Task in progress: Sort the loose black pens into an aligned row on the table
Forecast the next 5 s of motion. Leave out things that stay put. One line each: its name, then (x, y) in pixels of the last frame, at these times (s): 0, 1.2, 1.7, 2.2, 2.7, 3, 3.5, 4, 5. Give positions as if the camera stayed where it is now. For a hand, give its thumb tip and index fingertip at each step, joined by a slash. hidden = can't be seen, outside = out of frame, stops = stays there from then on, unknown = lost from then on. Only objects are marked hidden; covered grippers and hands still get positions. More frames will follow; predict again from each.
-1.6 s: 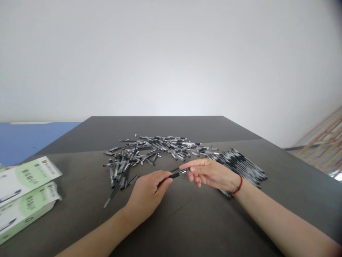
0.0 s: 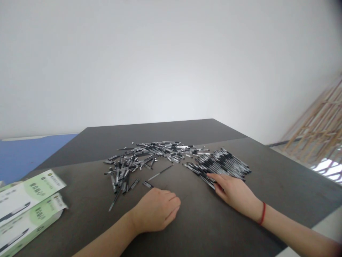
black capped gel pen: (210, 183) (204, 187) hidden hidden hidden hidden hidden hidden hidden
clear pen barrel with black grip: hidden hidden hidden hidden (150, 202) (149, 200) (154, 187) (158, 190) (164, 194)
thin black ink refill: (160, 172) (160, 172) (160, 172) (159, 176) (161, 176) (163, 175) (168, 172) (177, 185) (175, 190)
left hand: (178, 208)/(174, 211) (175, 206)/(173, 208) (177, 211)/(174, 212) (175, 208)/(170, 212) (157, 177)/(154, 185) (146, 202)/(148, 201) (155, 189)/(156, 189) (160, 192)/(160, 193) (164, 196)/(165, 198)
right hand: (216, 185)/(208, 176) (197, 186)/(197, 185) (189, 181)/(185, 179) (162, 173)/(162, 174) (166, 173)/(165, 174) (167, 170)/(165, 172) (172, 172)/(171, 171) (182, 184)/(182, 184) (179, 192)/(178, 191)

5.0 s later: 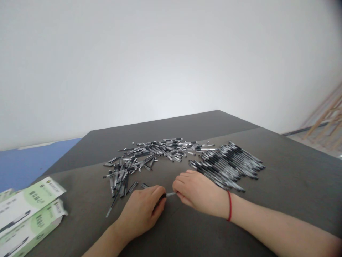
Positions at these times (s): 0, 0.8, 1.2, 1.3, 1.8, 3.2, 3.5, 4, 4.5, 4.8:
right hand: (178, 196)/(178, 194) (178, 198)/(177, 188) (175, 193)/(177, 192) (173, 193)/(175, 193) (171, 167)/(167, 167) (177, 190)/(178, 191) (174, 195)/(175, 196) (173, 197)/(174, 194) (172, 192)/(175, 194) (172, 193)/(173, 194)

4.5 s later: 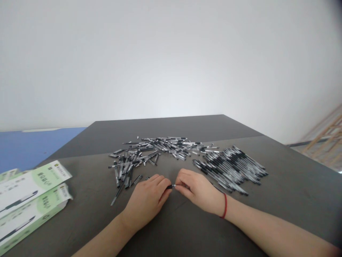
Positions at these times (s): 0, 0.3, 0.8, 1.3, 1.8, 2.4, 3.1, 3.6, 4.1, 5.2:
clear pen barrel with black grip: (168, 187) (170, 188) (170, 187) (168, 190) (169, 192) (166, 186) (167, 187) (168, 189) (171, 187) (194, 194)
clear pen cap with black clip: hidden hidden hidden hidden hidden (183, 178) (179, 183) (179, 185) (182, 185) (191, 178)
left hand: (169, 190)/(170, 190) (170, 190)/(170, 189) (171, 190)/(170, 190) (170, 193)/(170, 192) (171, 194)/(170, 194) (167, 189)/(168, 189) (167, 189)/(169, 189) (167, 193)/(168, 185) (168, 191)/(169, 192) (173, 200)/(175, 199)
right hand: (177, 187)/(180, 190) (177, 188)/(179, 189) (176, 189)/(177, 189) (163, 164)/(163, 164) (151, 164)/(153, 163) (185, 180)/(183, 176) (182, 184)/(180, 182) (181, 187)/(179, 186) (185, 187)/(182, 186) (190, 174)/(192, 175)

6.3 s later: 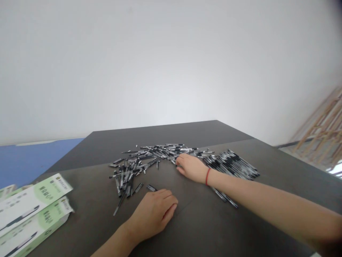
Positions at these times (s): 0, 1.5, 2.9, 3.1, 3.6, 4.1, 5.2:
clear pen barrel with black grip: hidden hidden (177, 169) (177, 169) (177, 170) (161, 194) (174, 206)
left hand: (174, 205)/(176, 209) (174, 205)/(177, 207) (160, 187)/(162, 185) (162, 187)/(164, 189) (164, 189)/(166, 193) (153, 176)/(159, 178) (174, 210)/(180, 206)
right hand: (178, 168)/(179, 166) (167, 175)/(168, 173) (182, 197)/(184, 196) (180, 183)/(182, 182) (181, 174)/(183, 176) (170, 204)/(173, 204) (155, 165)/(154, 165)

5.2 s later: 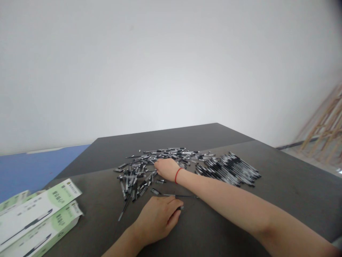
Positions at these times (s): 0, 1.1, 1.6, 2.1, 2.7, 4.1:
clear pen barrel with black grip: (177, 208) (165, 195) (167, 197) (168, 198) (169, 197) (173, 201)
thin black ink refill: (151, 170) (184, 186) (185, 187) (184, 190) (179, 192) (179, 199)
left hand: (178, 212)/(184, 209) (167, 195)/(170, 196) (168, 198)/(173, 196) (170, 198)/(174, 195) (171, 198)/(174, 195) (174, 203)/(177, 204)
right hand: (158, 169)/(158, 169) (198, 182)/(199, 184) (198, 183)/(200, 184) (195, 186)/(197, 188) (192, 191)/(190, 186) (163, 178)/(162, 179)

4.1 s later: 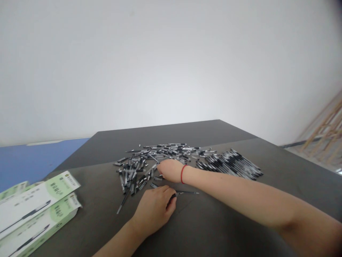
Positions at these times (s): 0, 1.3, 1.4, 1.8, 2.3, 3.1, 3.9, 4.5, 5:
clear pen barrel with black grip: (172, 196) (166, 190) (166, 190) (171, 190) (171, 190) (171, 190) (175, 195) stops
thin black ink refill: (178, 194) (173, 185) (173, 186) hidden hidden hidden hidden hidden hidden
silver cone pen tip: hidden (179, 180) (178, 183) (176, 188) (177, 187) (176, 188) (181, 193) (181, 195) (182, 196)
clear pen cap with black clip: hidden hidden hidden hidden hidden hidden hidden (144, 174) (158, 170)
left hand: (173, 198)/(176, 199) (168, 191)/(171, 192) (169, 191)/(171, 192) (171, 192)/(173, 192) (172, 192)/(174, 191) (171, 193)/(174, 191) (174, 198)/(176, 197) (176, 200)/(176, 202) (175, 200)/(176, 202)
right hand: (163, 173)/(161, 174) (179, 182)/(179, 182) (178, 185)/(178, 184) (177, 188)/(178, 191) (179, 189)/(180, 190) (177, 190)/(178, 191) (177, 179)/(178, 181) (151, 178)/(151, 177) (161, 170)/(160, 172)

